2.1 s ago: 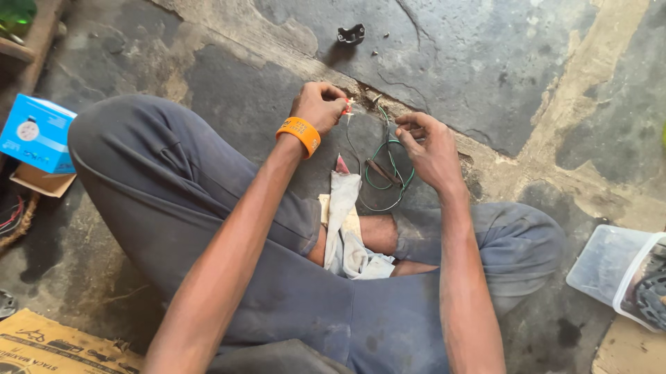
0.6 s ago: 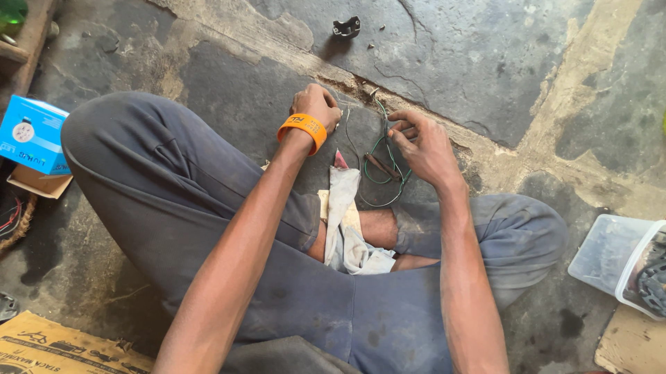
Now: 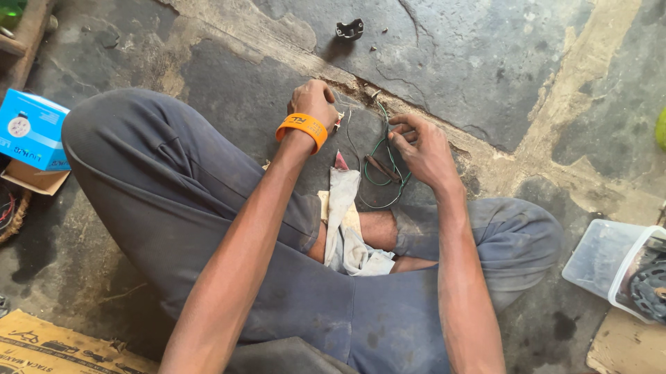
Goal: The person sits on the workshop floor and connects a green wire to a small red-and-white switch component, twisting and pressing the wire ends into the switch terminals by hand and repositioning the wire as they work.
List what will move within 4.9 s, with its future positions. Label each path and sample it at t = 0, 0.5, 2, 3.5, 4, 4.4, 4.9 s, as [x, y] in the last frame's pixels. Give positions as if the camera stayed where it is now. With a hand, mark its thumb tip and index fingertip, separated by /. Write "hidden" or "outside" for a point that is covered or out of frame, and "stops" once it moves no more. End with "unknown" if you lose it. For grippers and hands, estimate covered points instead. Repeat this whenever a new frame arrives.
green and white wires with small connector: [384, 159] [384, 152] [382, 147] [387, 170] [390, 172] stops
folded brown sandpaper strip: [382, 169] [382, 169] hidden [413, 141] [411, 138] [408, 142] [399, 139]
left hand: [328, 109]/[332, 101] [361, 102]/[361, 95] [380, 135]/[376, 125] [385, 147]/[390, 142] [390, 153]/[398, 142] [387, 144]/[396, 136] [389, 145]/[394, 136]
right hand: [391, 138]/[392, 124] [392, 135]/[395, 125] [356, 188]/[357, 178] [407, 149]/[409, 140] [408, 138]/[415, 128] [411, 138]/[414, 130] [402, 140]/[399, 129]

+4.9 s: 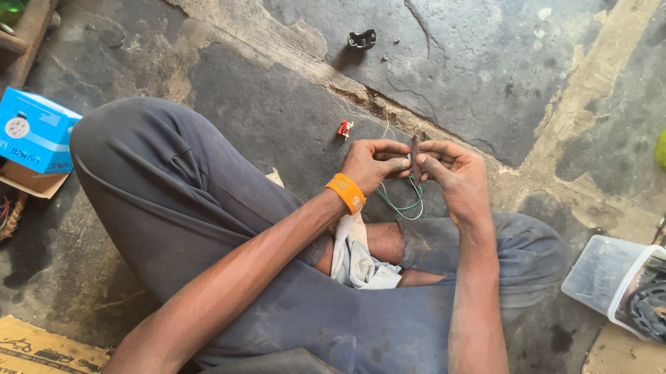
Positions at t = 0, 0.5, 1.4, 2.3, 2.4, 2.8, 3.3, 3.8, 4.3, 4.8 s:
green and white wires with small connector: [408, 187] [406, 184] [417, 175] [412, 165] [414, 163] [416, 182] [416, 183] [412, 185] stops
folded brown sandpaper strip: [416, 157] [409, 160] [445, 147] [426, 155] [427, 153] [426, 150] [423, 154] [416, 158] stops
left hand: [405, 162]/[410, 152] [401, 154]/[402, 147] [410, 144]/[415, 136] [418, 166]/[420, 143] [418, 163]/[419, 146] [413, 155]/[420, 152] [411, 160]/[414, 154] [407, 156]/[410, 152] stops
right hand: [420, 159]/[417, 147] [414, 160]/[412, 152] [451, 145]/[449, 140] [433, 151]/[431, 146] [434, 151]/[434, 143] [429, 156]/[433, 141] [425, 156]/[425, 146] [418, 162]/[418, 154] stops

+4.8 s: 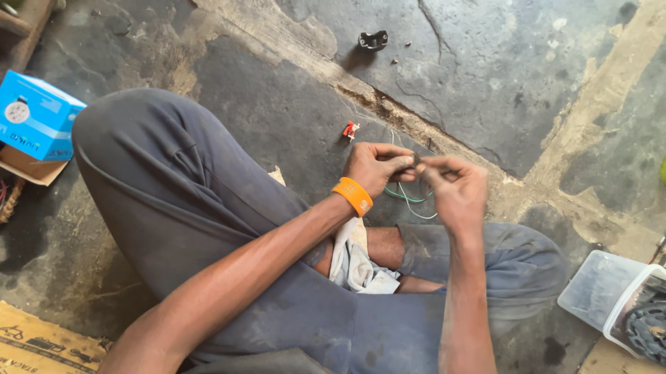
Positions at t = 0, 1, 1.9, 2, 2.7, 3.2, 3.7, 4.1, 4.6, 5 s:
green and white wires with small connector: [410, 189] [426, 184] [424, 186] [424, 186] [428, 189] [428, 187] [429, 187] [431, 187] [433, 186] [426, 181]
folded brown sandpaper strip: [418, 164] [449, 159] [448, 162] [448, 161] [452, 157] [460, 164] [469, 156] [496, 163] [493, 142] [441, 155]
left hand: [410, 162]/[414, 159] [421, 154]/[428, 150] [424, 161]/[432, 155] [424, 160]/[432, 155] [422, 171]/[427, 163] [416, 169]/[421, 168] [439, 139]/[442, 133] [431, 147]/[420, 153] [426, 169]/[426, 164] [428, 163]/[421, 166]
right hand: [423, 167]/[422, 160] [452, 160]/[450, 148] [449, 159]/[446, 144] [449, 159]/[446, 144] [444, 162]/[446, 151] [460, 157]/[458, 146] [459, 133]/[483, 118] [505, 143]/[506, 145] [494, 153]/[523, 135] [442, 157]/[438, 151]

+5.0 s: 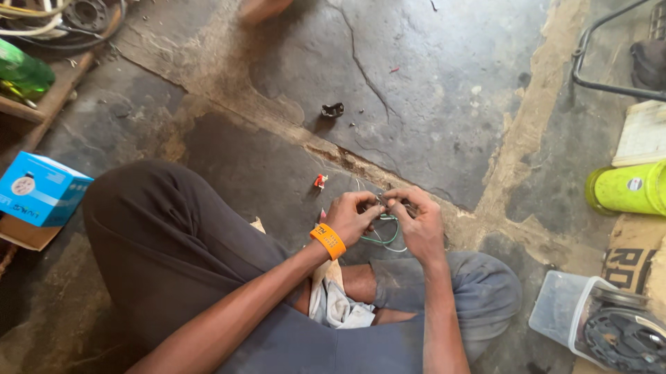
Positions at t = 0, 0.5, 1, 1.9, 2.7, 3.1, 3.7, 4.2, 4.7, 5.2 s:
folded brown sandpaper strip: [391, 201] [407, 204] [401, 204] [388, 204] [414, 196] [391, 185] [384, 190] [384, 195] stops
left hand: [382, 208]/[378, 212] [380, 205]/[377, 200] [383, 208]/[379, 201] [389, 216]/[387, 210] [380, 208]/[385, 191] [377, 207]/[381, 195] [379, 207]/[376, 204] [379, 210]/[375, 205] [377, 213]/[371, 212] [379, 212]/[374, 211]
right hand: [392, 203]/[388, 197] [403, 202]/[398, 199] [399, 204]/[399, 197] [393, 204]/[393, 196] [408, 196]/[407, 187] [404, 197]/[397, 190] [386, 207]/[389, 191] [388, 206]/[389, 193] stops

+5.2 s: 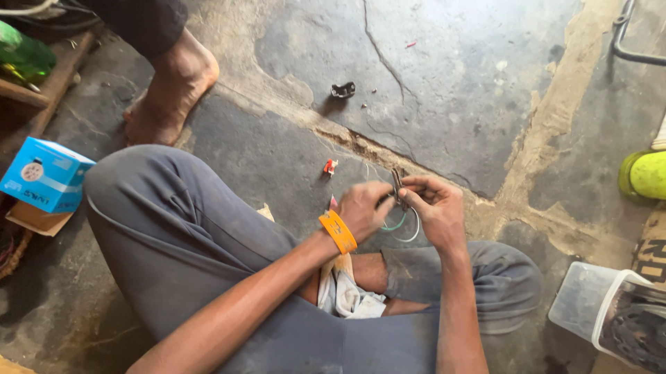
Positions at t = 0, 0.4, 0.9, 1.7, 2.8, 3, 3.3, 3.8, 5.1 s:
right hand: [404, 194]/[404, 183] [402, 190]/[400, 180] [406, 199]/[404, 190] [397, 198]/[398, 188] stops

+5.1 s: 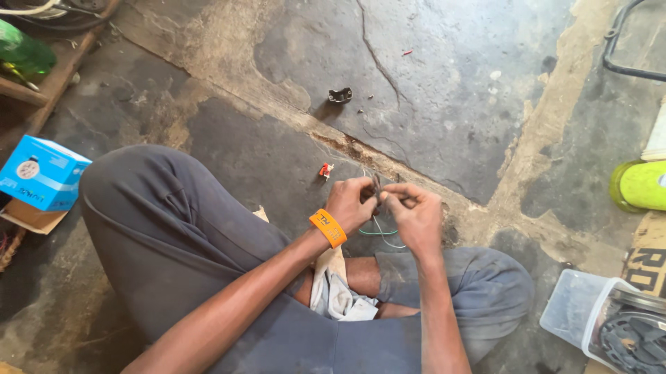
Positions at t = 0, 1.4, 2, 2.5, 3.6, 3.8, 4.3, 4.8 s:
green and white wires with small connector: [381, 224] [383, 221] [381, 223] [388, 207] [382, 208] [381, 209] [387, 215] [390, 213]
folded brown sandpaper strip: [378, 190] [384, 191] [385, 193] [408, 195] [398, 188] [407, 183] [398, 201] [414, 187]
left hand: [377, 195]/[377, 196] [383, 195]/[380, 196] [381, 197]/[380, 196] [384, 184]/[389, 179] [381, 192]/[373, 189] [377, 192]/[375, 188] [380, 199]/[375, 194] [380, 190]/[374, 188]
right hand: [386, 196]/[385, 188] [390, 193]/[390, 187] [389, 197]/[386, 194] [403, 195]/[402, 189] [391, 188]/[392, 182] [399, 181]/[401, 177] [406, 190]/[406, 181] [411, 188]/[416, 183]

